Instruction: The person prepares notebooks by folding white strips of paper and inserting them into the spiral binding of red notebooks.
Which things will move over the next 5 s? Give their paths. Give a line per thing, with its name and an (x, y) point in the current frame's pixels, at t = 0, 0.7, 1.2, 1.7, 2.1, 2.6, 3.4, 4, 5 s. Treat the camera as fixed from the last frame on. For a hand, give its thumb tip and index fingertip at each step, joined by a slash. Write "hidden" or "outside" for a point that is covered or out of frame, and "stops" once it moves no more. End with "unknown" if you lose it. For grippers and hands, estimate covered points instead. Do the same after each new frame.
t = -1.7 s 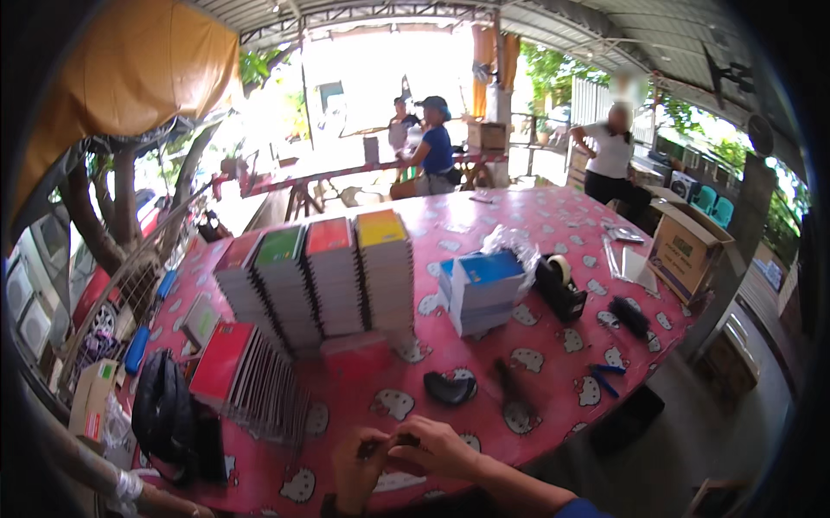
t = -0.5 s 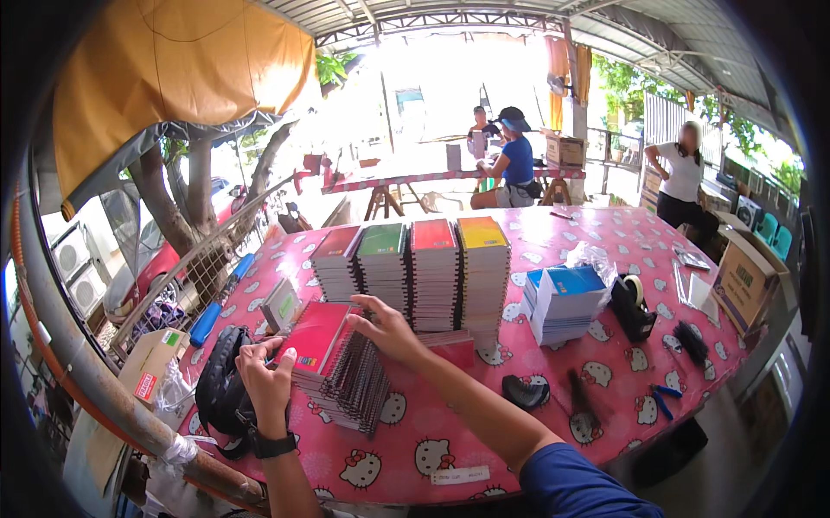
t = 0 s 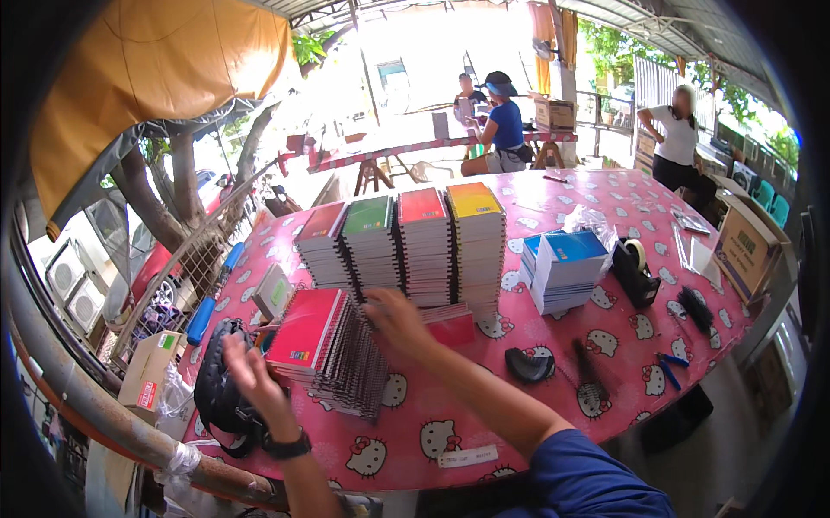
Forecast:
red spiral notebook: (450, 329) (444, 364) (490, 419) (507, 408) (509, 397) (509, 400) (491, 405) (499, 414) (479, 408)
black curved rubber pad: (529, 365) (529, 365) (529, 365) (529, 365) (529, 365) (529, 365) (513, 368) (530, 379) (511, 406)
black spiral coil: hidden hidden hidden (588, 371) (552, 393) (544, 404) (534, 426) (542, 426) (494, 419)
left hand: (252, 354)/(233, 336) (422, 413)/(397, 399) (478, 416)/(475, 395) (498, 417)/(507, 407) (510, 406)/(512, 396) (517, 407)/(517, 397) (531, 421)/(524, 408) (506, 422)/(501, 411) (481, 416)/(472, 400)
right hand: (375, 310)/(375, 298) (470, 361)/(467, 353) (498, 408)/(499, 403) (573, 371)/(575, 368) (548, 397)/(543, 388) (538, 406)/(533, 392) (511, 390)/(520, 355) (533, 392)/(531, 376) (525, 407)/(508, 407)

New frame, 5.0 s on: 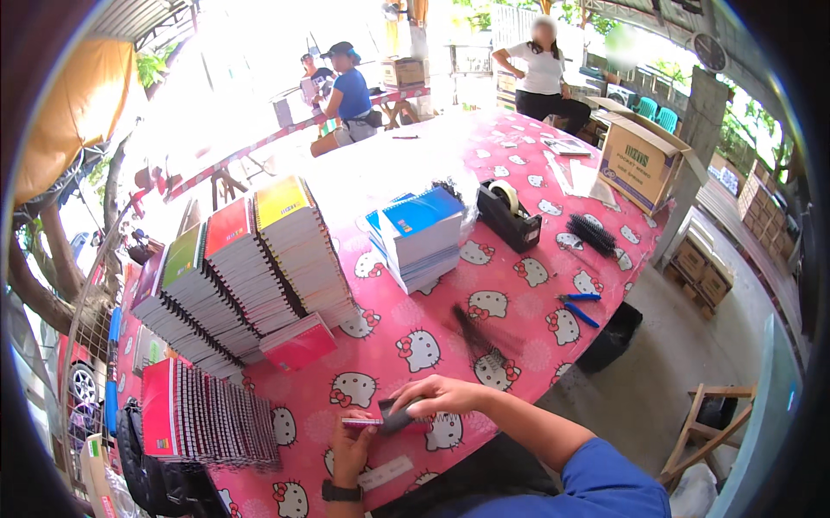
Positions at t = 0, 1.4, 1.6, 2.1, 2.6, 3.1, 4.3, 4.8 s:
red spiral notebook: (367, 423) (357, 423) (364, 428) (377, 439) (356, 435) (332, 458) (159, 406) (159, 406)
red spiral notebook: (301, 347) (301, 347) (301, 347) (301, 347) (301, 347) (301, 347) (293, 352) (320, 433)
black curved rubber pad: (397, 414) (409, 390) stops
black spiral coil: (392, 425) (358, 418) (367, 421) (366, 421) (353, 425) (324, 447) (175, 406) (175, 406)
left hand: (377, 427)/(360, 414) (347, 424)/(342, 417) (346, 422)/(343, 418) (359, 426)/(354, 418) (345, 437)/(339, 429) (319, 455)/(304, 444) outside/(143, 507) (316, 440)/(292, 430)
right hand: (410, 414)/(396, 414) (362, 427)/(353, 407) (362, 427)/(352, 401) (368, 429)/(359, 412) (352, 439)/(345, 418) (318, 452)/(318, 446) (297, 339)/(294, 328) (347, 409)/(338, 401)

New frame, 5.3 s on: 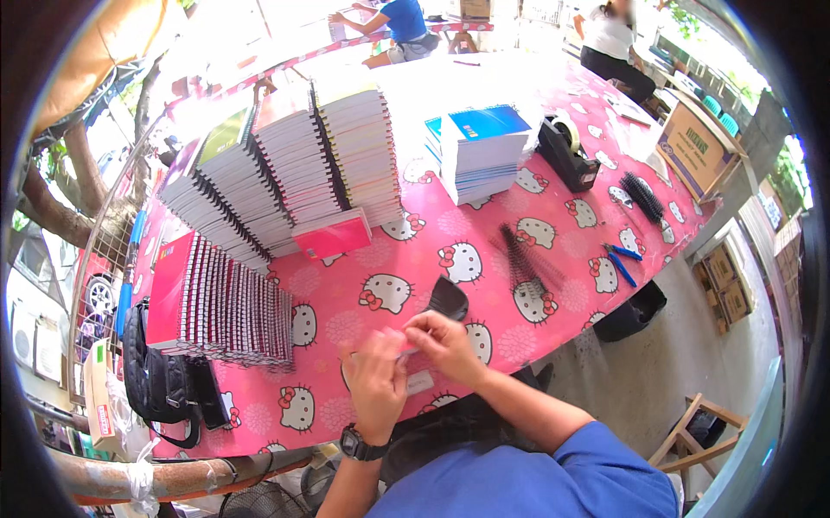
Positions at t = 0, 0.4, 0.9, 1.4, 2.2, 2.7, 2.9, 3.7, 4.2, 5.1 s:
red spiral notebook: (406, 356) (409, 341) (403, 344) (404, 351) (409, 360) (400, 362) (402, 360) (398, 347) (394, 347) (362, 384)
black curved rubber pad: (447, 299) (447, 299) (447, 299) (447, 299) (446, 311) (431, 340) (419, 335) (384, 318) (403, 315) (382, 319)
black spiral coil: hidden (516, 250) (463, 323) (451, 336) (455, 360) (446, 357) (442, 357) (408, 334) (399, 331) (368, 354)
left hand: (389, 357)/(385, 337) (409, 351)/(412, 339) (413, 347)/(414, 336) (427, 352)/(426, 338) (423, 362)/(410, 348) (404, 366)/(396, 338) (405, 369)/(395, 336) (371, 340)/(365, 322) (381, 336)/(379, 320) (369, 359)/(362, 350)
right hand: (415, 328)/(414, 322) (506, 241)/(511, 238) (454, 335)/(448, 323) (445, 344)/(432, 326) (453, 325)/(444, 307) (447, 346)/(429, 338) (441, 346)/(426, 336) (405, 320)/(397, 312) (410, 333)/(407, 297) (366, 361)/(371, 346)

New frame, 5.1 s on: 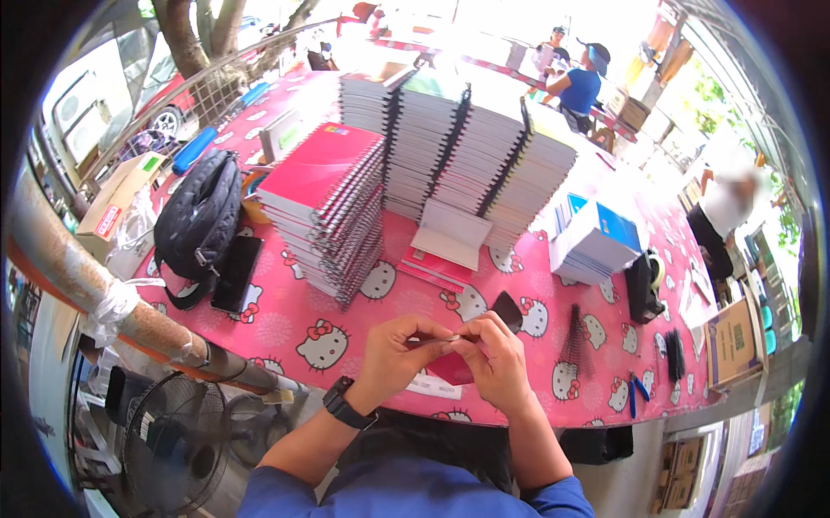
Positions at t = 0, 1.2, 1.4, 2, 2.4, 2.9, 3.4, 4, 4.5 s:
red spiral notebook: (449, 361) (323, 155) stops
bunch of unbound red notebooks: (445, 246) (440, 241) (449, 241) (435, 239) (434, 246) (435, 250) (444, 251) (454, 246) (482, 254)
left hand: (448, 345)/(446, 334) (269, 166)/(255, 154) (282, 209)/(261, 184) (413, 230)/(387, 220) (412, 229)/(384, 222) (409, 220)/(409, 230) (429, 221)/(434, 230) (428, 230)/(427, 225) (473, 260)/(467, 234)
right hand: (449, 345)/(461, 336) (436, 280)/(433, 256) (443, 266)/(439, 249) (447, 246)/(446, 232) (440, 262)/(454, 224) (444, 276)/(440, 252) (453, 280)/(448, 249) (464, 269)/(462, 243) (506, 268)/(512, 254)

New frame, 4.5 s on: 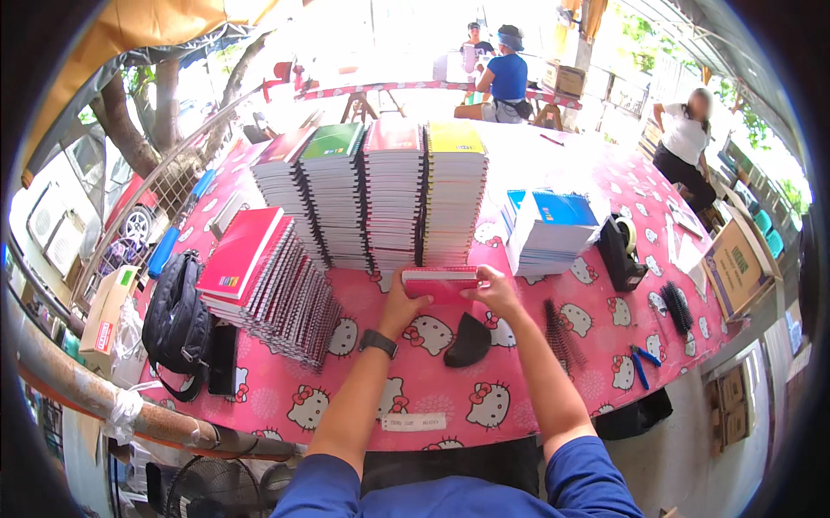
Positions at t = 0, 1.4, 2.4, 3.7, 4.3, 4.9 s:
red spiral notebook: (441, 290) (439, 283) (447, 377) (437, 373) (438, 375) (436, 381)
bunch of unbound red notebooks: (440, 280) (420, 273) stops
black spiral coil: hidden hidden (549, 328) (563, 358) (488, 378) (499, 404)
left hand: (427, 290)/(415, 266) (393, 283)/(387, 273) (440, 384)/(458, 372) (458, 380)/(463, 368) (460, 381)/(463, 373) (478, 400)/(475, 386)
right hand: (463, 287)/(466, 271) (460, 277)/(463, 267) (537, 323)/(546, 316) (573, 368)/(570, 347) (481, 372)/(475, 370) (465, 364)/(449, 328)

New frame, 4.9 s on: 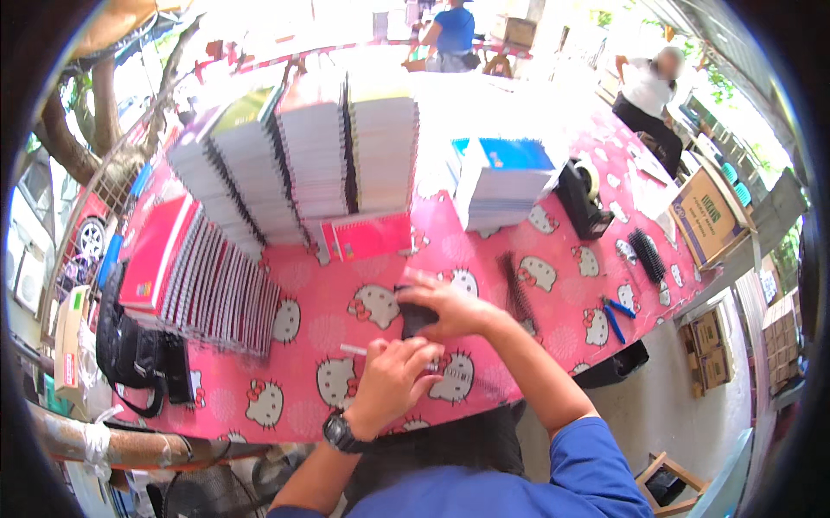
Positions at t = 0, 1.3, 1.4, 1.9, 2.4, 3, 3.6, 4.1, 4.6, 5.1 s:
red spiral notebook: (392, 357) (392, 372) (378, 358) (397, 350) (412, 342) (399, 342) (372, 361) (286, 365) (167, 252) (159, 255)
black curved rubber pad: (416, 315) (419, 348) (417, 346) (428, 331) (422, 315) (413, 310) stops
black spiral coil: (464, 377) (439, 389) (433, 374) (448, 353) (444, 338) (411, 329) (388, 354) (288, 352) (198, 248) (182, 258)
left hand: (440, 374)/(435, 359) (391, 373)/(380, 327) (385, 360)/(342, 315) (390, 350)/(376, 331) (400, 342)/(386, 322) (402, 344)/(387, 326) (362, 363)/(354, 349) (300, 372)/(259, 339) (119, 271)/(133, 258) (91, 312)/(92, 283)
right hand: (424, 334)/(400, 296) (429, 361)/(417, 346) (432, 350)/(415, 340) (452, 328)/(426, 326) (436, 316)/(428, 308) (399, 337)/(402, 305) (353, 370)/(360, 349) (291, 350)/(290, 336) (196, 186)/(195, 189) (227, 199)/(235, 187)

